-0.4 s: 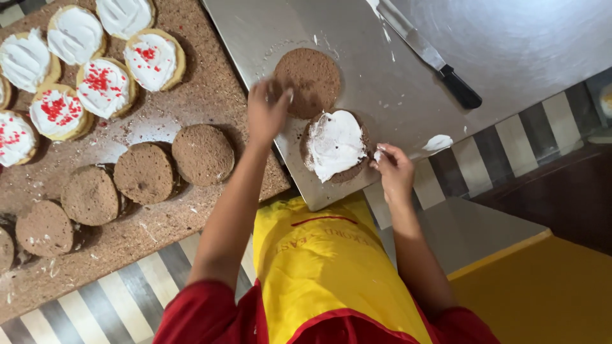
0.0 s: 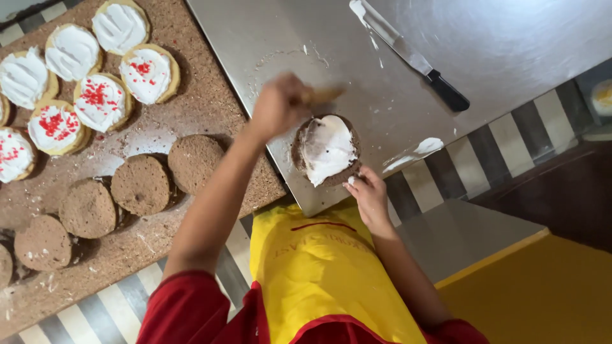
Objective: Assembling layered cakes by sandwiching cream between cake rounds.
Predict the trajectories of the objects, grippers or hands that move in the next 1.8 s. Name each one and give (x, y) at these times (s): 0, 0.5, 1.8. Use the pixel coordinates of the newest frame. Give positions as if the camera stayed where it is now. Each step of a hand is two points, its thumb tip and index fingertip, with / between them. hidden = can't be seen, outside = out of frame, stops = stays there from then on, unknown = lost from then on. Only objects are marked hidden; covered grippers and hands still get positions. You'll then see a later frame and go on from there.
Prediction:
plain chocolate cake round: (318, 96) (337, 124) (339, 124)
left hand: (298, 107)/(305, 105) (358, 154)/(364, 138) outside
right hand: (353, 179)/(352, 168) (367, 164)/(360, 157) (177, 122)/(181, 117)

